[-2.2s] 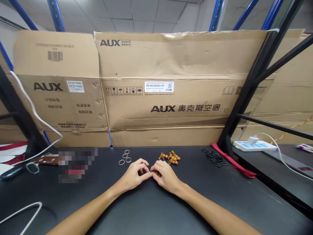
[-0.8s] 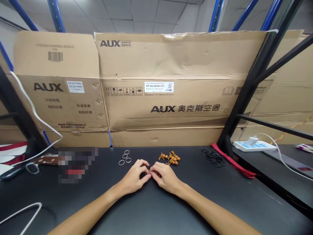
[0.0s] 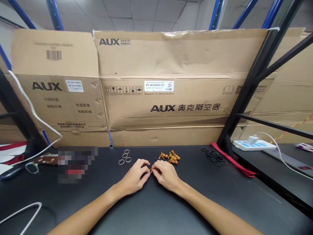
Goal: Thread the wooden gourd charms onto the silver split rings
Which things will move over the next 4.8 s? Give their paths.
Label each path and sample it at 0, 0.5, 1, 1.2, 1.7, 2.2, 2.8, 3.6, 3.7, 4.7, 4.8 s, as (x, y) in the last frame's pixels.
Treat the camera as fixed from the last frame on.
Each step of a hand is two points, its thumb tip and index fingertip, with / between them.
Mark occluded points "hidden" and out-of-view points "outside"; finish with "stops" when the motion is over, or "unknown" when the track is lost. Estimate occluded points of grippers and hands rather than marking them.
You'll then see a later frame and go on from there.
wooden gourd charm: (151, 171) (151, 170) (151, 171) (150, 168) (154, 146) stops
silver split ring: hidden hidden hidden (147, 169) (149, 148) stops
wooden gourd charm: (164, 155) (164, 155) (164, 155) (164, 155) (164, 155) (164, 155) (160, 161) (153, 171) (153, 171) (156, 169) (156, 169)
silver split ring: (128, 159) (128, 159) (128, 159) (128, 159) (128, 159) (128, 159) (138, 161) (143, 158) (143, 158) (150, 174) (150, 174)
left hand: (149, 174)/(150, 177) (149, 173)/(150, 176) (149, 172)/(151, 176) (148, 172)/(148, 174) (147, 172)/(147, 163) (147, 173)/(147, 163) (148, 173)/(150, 166) (142, 167)/(146, 169) (142, 166)/(146, 168) (148, 173)/(152, 171) (150, 177)/(152, 175)
right hand: (154, 169)/(154, 172) (154, 169)/(153, 172) (154, 169)/(153, 171) (155, 166)/(153, 165) (152, 171)/(150, 163) unknown

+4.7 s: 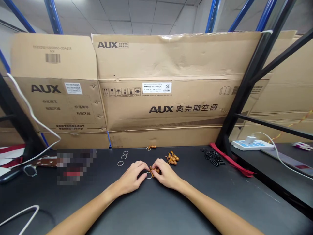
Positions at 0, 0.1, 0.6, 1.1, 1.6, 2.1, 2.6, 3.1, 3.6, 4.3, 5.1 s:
silver split ring: (149, 176) (148, 175) (147, 171) (145, 170) (147, 172) (148, 175) (148, 177) (146, 181) (146, 179) (144, 179) (143, 181)
left hand: (146, 174)/(151, 172) (148, 178)/(151, 176) (146, 172)/(147, 176) (147, 169)/(148, 168) (148, 172)/(150, 172) (149, 176)/(151, 175) (148, 176)/(147, 175) (146, 176)/(145, 179) (144, 173)/(146, 177) (148, 183)/(147, 179) (149, 179)/(147, 178)

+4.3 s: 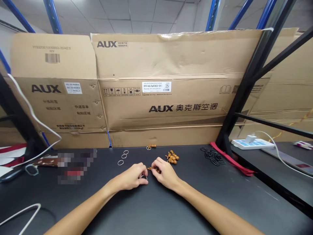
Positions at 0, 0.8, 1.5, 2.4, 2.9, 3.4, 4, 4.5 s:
wooden gourd charm: (154, 169) (153, 170) (153, 178) (153, 175) (152, 176) (153, 174) (150, 180) (151, 179)
silver split ring: (144, 178) (143, 180) (145, 170) (147, 170) (146, 170) (144, 168) (146, 173) (146, 174)
left hand: (148, 182)/(147, 178) (149, 178)/(147, 177) (148, 165)/(146, 168) (146, 167)/(147, 169) (146, 168)/(146, 170) (146, 166)/(145, 167) (147, 171)/(148, 172) (148, 172)/(147, 171)
right hand: (154, 168)/(153, 171) (154, 168)/(153, 171) (147, 171)/(149, 173) (149, 168)/(150, 171) (148, 168)/(149, 171) (149, 167)/(151, 171) (149, 172)/(149, 175) (148, 172)/(150, 173)

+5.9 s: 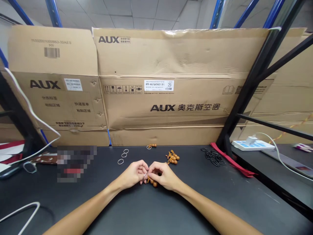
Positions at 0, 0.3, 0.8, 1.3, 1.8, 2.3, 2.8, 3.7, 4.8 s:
wooden gourd charm: (153, 182) (152, 181) (154, 180) (155, 173) (155, 171) hidden hidden (151, 170) (148, 147)
silver split ring: (146, 176) (146, 174) (148, 174) (148, 171) (149, 169) hidden hidden (148, 169) (142, 148)
left hand: (151, 176)/(148, 173) (150, 172)/(149, 172) (150, 170)/(151, 171) (151, 172)/(150, 177) (149, 168)/(149, 174) (150, 171)/(147, 179) (149, 172)/(148, 177) (147, 171)/(148, 174) (146, 172)/(147, 163)
right hand: (147, 175)/(149, 176) (147, 172)/(149, 174) (148, 172)/(150, 172) (151, 173)/(151, 174) (152, 171)/(150, 170) (151, 173)/(151, 177) (152, 173)/(151, 175) (154, 166)/(153, 166) (150, 173)/(148, 162)

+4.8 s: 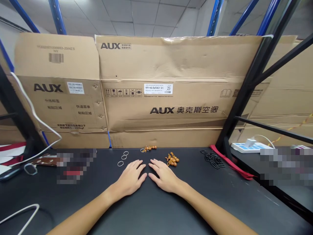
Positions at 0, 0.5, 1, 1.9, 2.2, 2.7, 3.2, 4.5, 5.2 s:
wooden gourd charm: (173, 164) (173, 164) (157, 168) (156, 170) (154, 171) (153, 172) hidden hidden (151, 172)
silver split ring: (120, 163) hidden hidden (144, 166) (147, 167) (148, 170) hidden (148, 171) (148, 171)
left hand: (145, 174)/(146, 165) (147, 175)/(147, 166) (144, 171)/(148, 167) (143, 168)/(144, 171) (145, 169)/(147, 173) (147, 172)/(148, 176) (146, 174)/(147, 178) (149, 174)/(148, 179) (149, 175)/(148, 179)
right hand: (150, 174)/(148, 164) (150, 175)/(149, 168) (160, 169)/(153, 166) (154, 170)/(152, 170) (152, 171)/(150, 173) (150, 173)/(149, 175) stops

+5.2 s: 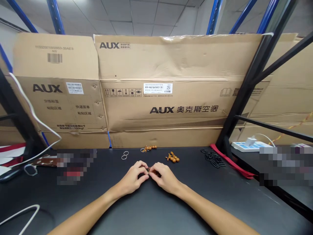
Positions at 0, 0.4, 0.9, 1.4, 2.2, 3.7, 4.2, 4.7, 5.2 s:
wooden gourd charm: (151, 172) (151, 172) (150, 169) (150, 167) (141, 149) stops
silver split ring: (148, 171) (147, 170) (146, 169) (145, 168) (135, 149) stops
wooden gourd charm: (173, 159) (173, 159) (173, 159) (173, 159) (173, 159) (154, 169) (153, 171) (152, 176) (151, 177)
silver split ring: (124, 157) (124, 157) (124, 157) (124, 157) hidden (141, 169) (144, 169) (146, 173) hidden
left hand: (149, 175)/(148, 179) (149, 174)/(149, 179) (148, 173)/(148, 177) (147, 176)/(145, 179) (141, 169)/(134, 160) (142, 169)/(143, 172) (144, 168)/(145, 172) (147, 169)/(147, 175) (150, 171)/(148, 177)
right hand: (151, 172)/(151, 175) (151, 174)/(150, 177) (150, 174)/(150, 176) (151, 175)/(154, 179) (153, 170)/(153, 163) (154, 168)/(152, 169) (152, 170)/(152, 172) stops

